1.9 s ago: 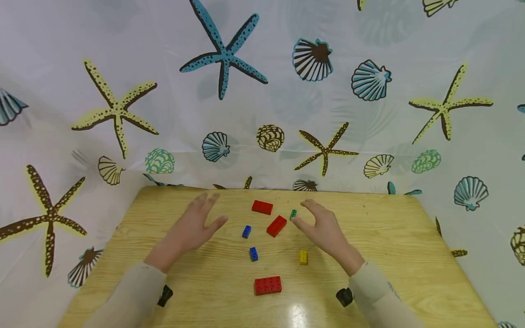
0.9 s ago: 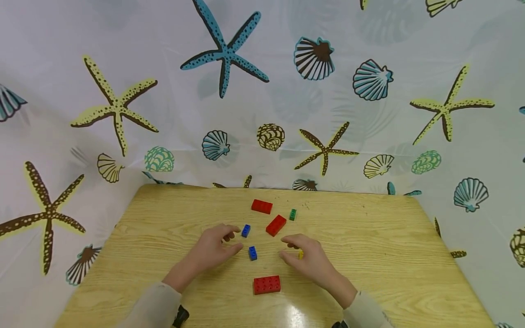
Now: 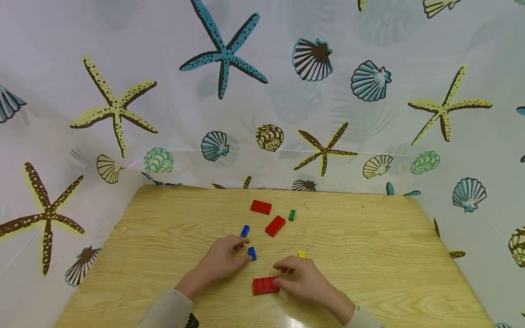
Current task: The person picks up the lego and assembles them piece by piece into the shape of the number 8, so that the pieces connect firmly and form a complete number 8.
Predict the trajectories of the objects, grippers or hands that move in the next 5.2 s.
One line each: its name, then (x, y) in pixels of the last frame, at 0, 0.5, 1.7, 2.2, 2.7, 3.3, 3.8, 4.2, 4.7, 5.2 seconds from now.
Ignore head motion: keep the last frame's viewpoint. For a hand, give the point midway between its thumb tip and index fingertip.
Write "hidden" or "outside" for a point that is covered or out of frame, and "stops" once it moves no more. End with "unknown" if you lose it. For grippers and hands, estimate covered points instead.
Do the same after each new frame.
small blue lego brick: (252, 253) (252, 253) (251, 253) (249, 254) (248, 259) (251, 267) (253, 272) (256, 275) stops
left hand: (239, 241) (241, 243) (241, 244) (239, 245) (240, 251) (242, 258) (244, 262) (247, 264) stops

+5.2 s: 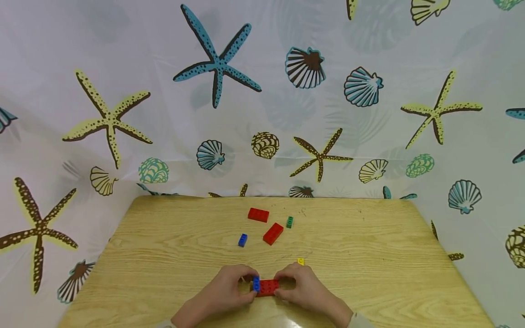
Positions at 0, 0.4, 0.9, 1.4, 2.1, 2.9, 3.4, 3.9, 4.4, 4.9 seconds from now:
right hand: (259, 273) (259, 273) (258, 273) (259, 272) (258, 269) (258, 269) (259, 269) (274, 255) (279, 252) (280, 253)

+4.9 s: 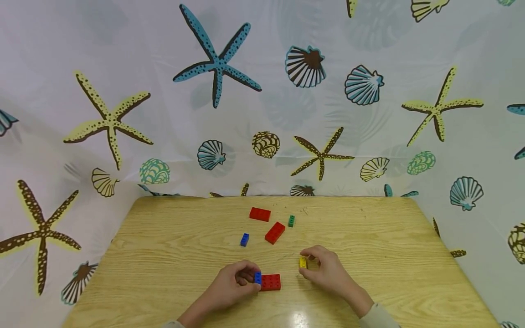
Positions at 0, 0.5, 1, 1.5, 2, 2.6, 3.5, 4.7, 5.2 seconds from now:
small yellow lego brick: (303, 262) (302, 262) (302, 263) (302, 263) (302, 263) (295, 267) (282, 275) (278, 277) (278, 278)
right hand: (282, 252) (283, 253) (283, 253) (283, 253) (283, 253) (276, 256) (266, 264) (262, 267) (262, 267)

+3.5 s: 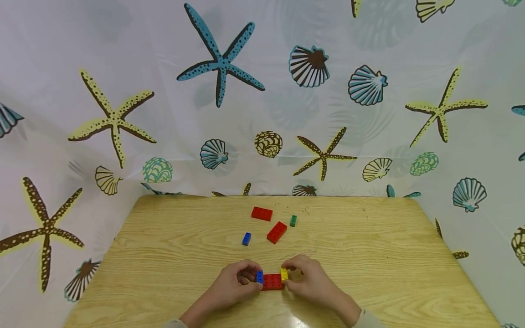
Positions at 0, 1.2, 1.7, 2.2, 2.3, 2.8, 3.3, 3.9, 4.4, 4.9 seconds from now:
right hand: (267, 263) (264, 266) (264, 266) (263, 265) (263, 265) (263, 266) (263, 267) (263, 265) (263, 265) (266, 253)

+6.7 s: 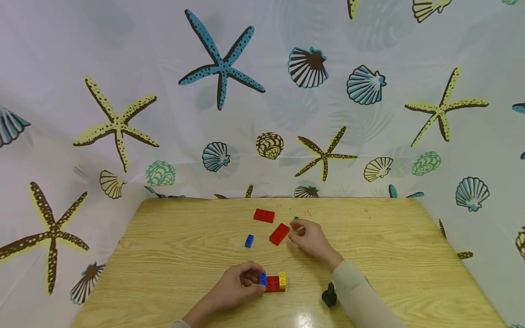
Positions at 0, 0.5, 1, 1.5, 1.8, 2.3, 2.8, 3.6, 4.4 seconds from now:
right hand: (273, 222) (273, 222) (272, 223) (270, 226) (268, 227) (268, 228) (268, 229) stops

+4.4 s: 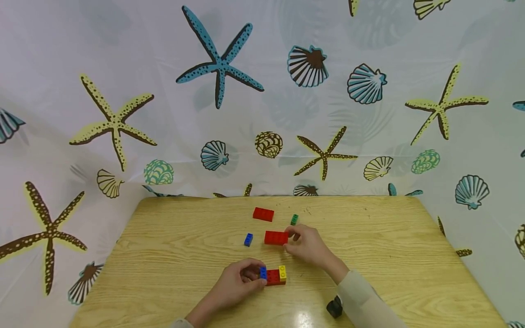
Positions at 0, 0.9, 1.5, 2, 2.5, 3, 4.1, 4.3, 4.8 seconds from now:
red 2x4 lego brick: (276, 238) (273, 258) (269, 268) (268, 271) (270, 269) stops
right hand: (268, 232) (265, 250) (262, 258) (262, 260) (263, 260) stops

